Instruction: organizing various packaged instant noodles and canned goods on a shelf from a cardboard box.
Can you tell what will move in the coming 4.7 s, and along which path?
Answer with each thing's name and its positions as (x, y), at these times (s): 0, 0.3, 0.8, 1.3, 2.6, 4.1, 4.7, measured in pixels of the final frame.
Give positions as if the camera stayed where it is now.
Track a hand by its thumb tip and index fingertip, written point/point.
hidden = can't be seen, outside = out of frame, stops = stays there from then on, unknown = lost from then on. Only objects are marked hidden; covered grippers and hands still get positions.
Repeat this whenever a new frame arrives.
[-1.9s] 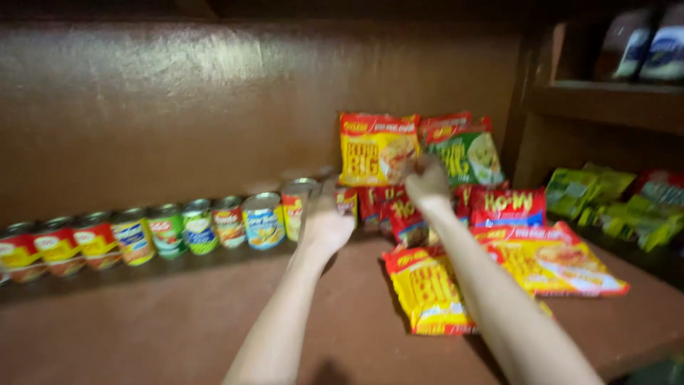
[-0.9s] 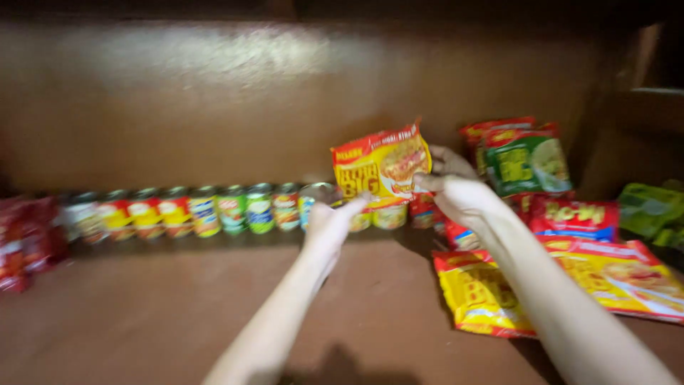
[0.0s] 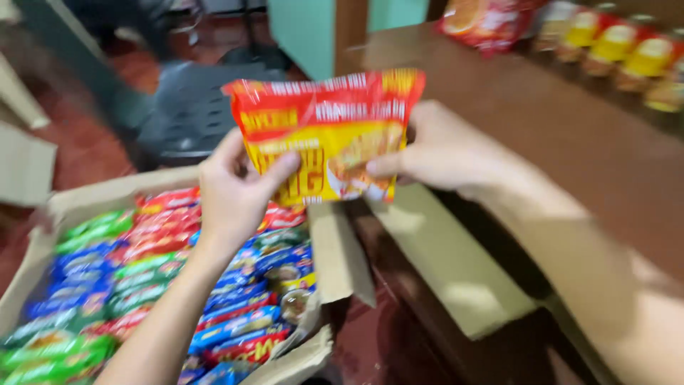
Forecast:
yellow Xtra Big noodle pack: (324, 139) (273, 223) (264, 225) (259, 221) (245, 228) (229, 251) (236, 263)
left hand: (289, 152)/(279, 133) (249, 232)/(232, 211) (263, 259)/(262, 233) (253, 248)/(257, 227) (224, 268)/(236, 238) (239, 273)/(235, 255) (246, 262)/(234, 249)
right hand: (371, 171)/(362, 148) (306, 233)/(296, 207) (294, 242)/(286, 219) (286, 220)/(282, 217) (273, 209)/(280, 206) (255, 257)/(239, 221) (266, 261)/(250, 240)

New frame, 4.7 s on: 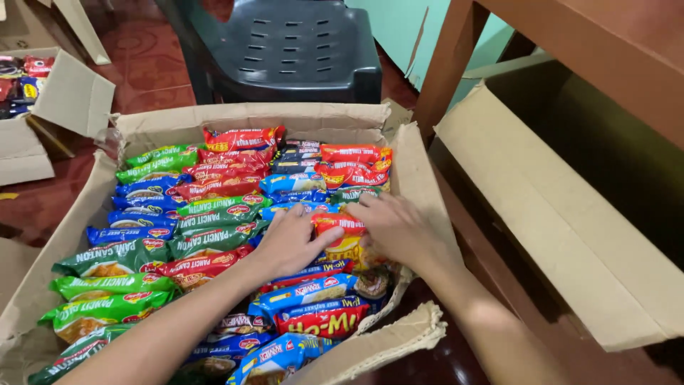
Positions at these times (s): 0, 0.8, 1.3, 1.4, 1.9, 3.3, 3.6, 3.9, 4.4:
yellow Xtra Big noodle pack: (342, 237) (341, 241) (341, 238) (358, 245) (322, 199) stops
left hand: (341, 236)/(322, 219) (346, 242)/(327, 219) (344, 239)/(321, 212) (349, 251)/(317, 194) outside unknown
right hand: (366, 240)/(352, 210) (370, 224)/(357, 208) (359, 235)/(354, 203) (364, 243)/(371, 201) outside unknown

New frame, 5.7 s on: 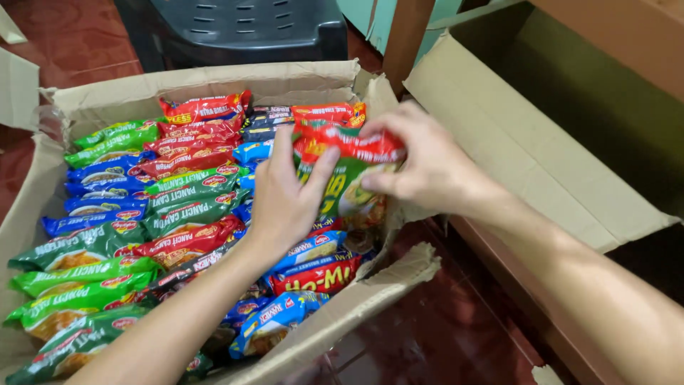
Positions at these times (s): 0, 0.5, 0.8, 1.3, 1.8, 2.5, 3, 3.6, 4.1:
green Xtra Big noodle pack: (348, 174) (338, 186) (340, 190) (339, 191) (349, 192) (342, 201) (339, 206) (336, 212) (342, 219)
left hand: (336, 150)/(309, 134) (344, 195)/(309, 166) (309, 192)/(300, 173) (329, 232)/(291, 174) (325, 226)/(301, 172) (356, 268)/(346, 212) (351, 232)/(333, 165) (336, 246)/(321, 183) (340, 259)/(330, 187)
right hand: (367, 186)/(367, 135) (348, 197)/(322, 158) (350, 195)/(320, 162) (352, 186)/(319, 162) (328, 215)/(306, 185) (360, 222)/(353, 157) (358, 234)/(348, 167) (348, 240)/(342, 172) (353, 246)/(343, 164)

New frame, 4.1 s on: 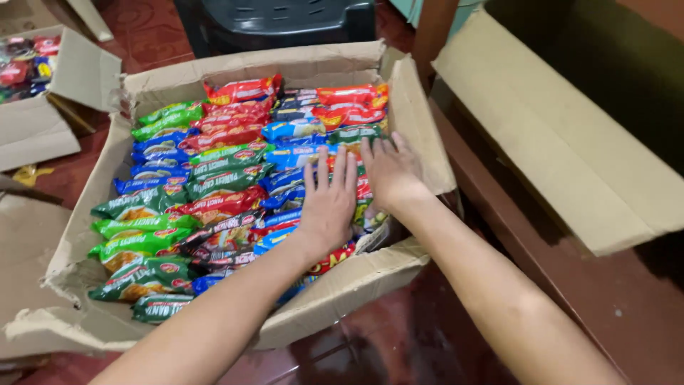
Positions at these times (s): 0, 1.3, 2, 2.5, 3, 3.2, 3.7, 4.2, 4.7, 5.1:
green Xtra Big noodle pack: (361, 190) hidden hidden hidden hidden hidden (342, 199) stops
red Ho-Mi noodle pack: hidden hidden hidden hidden hidden hidden outside (571, 123) (397, 167) (392, 179)

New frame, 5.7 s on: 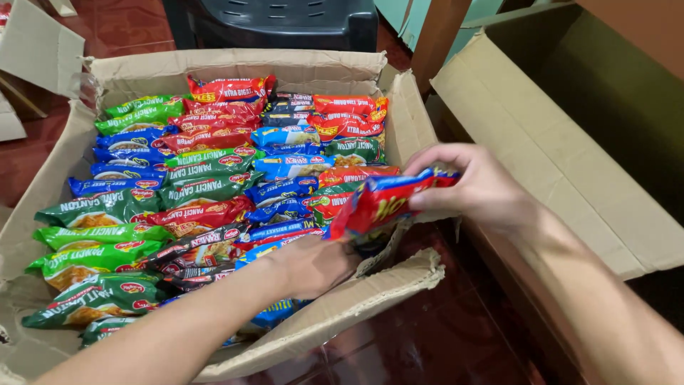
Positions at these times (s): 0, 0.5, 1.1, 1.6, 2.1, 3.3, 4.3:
red Ho-Mi noodle pack: (387, 203) (359, 214) (350, 242) (348, 237) (347, 246) hidden hidden
left hand: (339, 272)/(342, 270) (324, 287)/(323, 289) (335, 289)/(326, 292) (324, 290)/(334, 281) (325, 289)/(326, 287) unknown
right hand: (415, 204)/(409, 182) (384, 217)/(364, 177) (356, 234)/(345, 228) (362, 252)/(347, 221) (377, 232)/(373, 225) unknown

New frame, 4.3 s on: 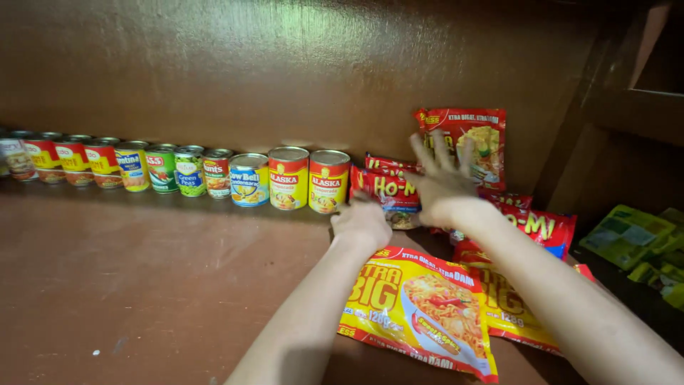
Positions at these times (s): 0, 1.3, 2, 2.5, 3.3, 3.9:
red Ho-Mi noodle pack: (391, 197) outside hidden hidden hidden hidden
left hand: (382, 223)/(349, 188) outside unknown
right hand: (415, 225)/(407, 174) outside unknown

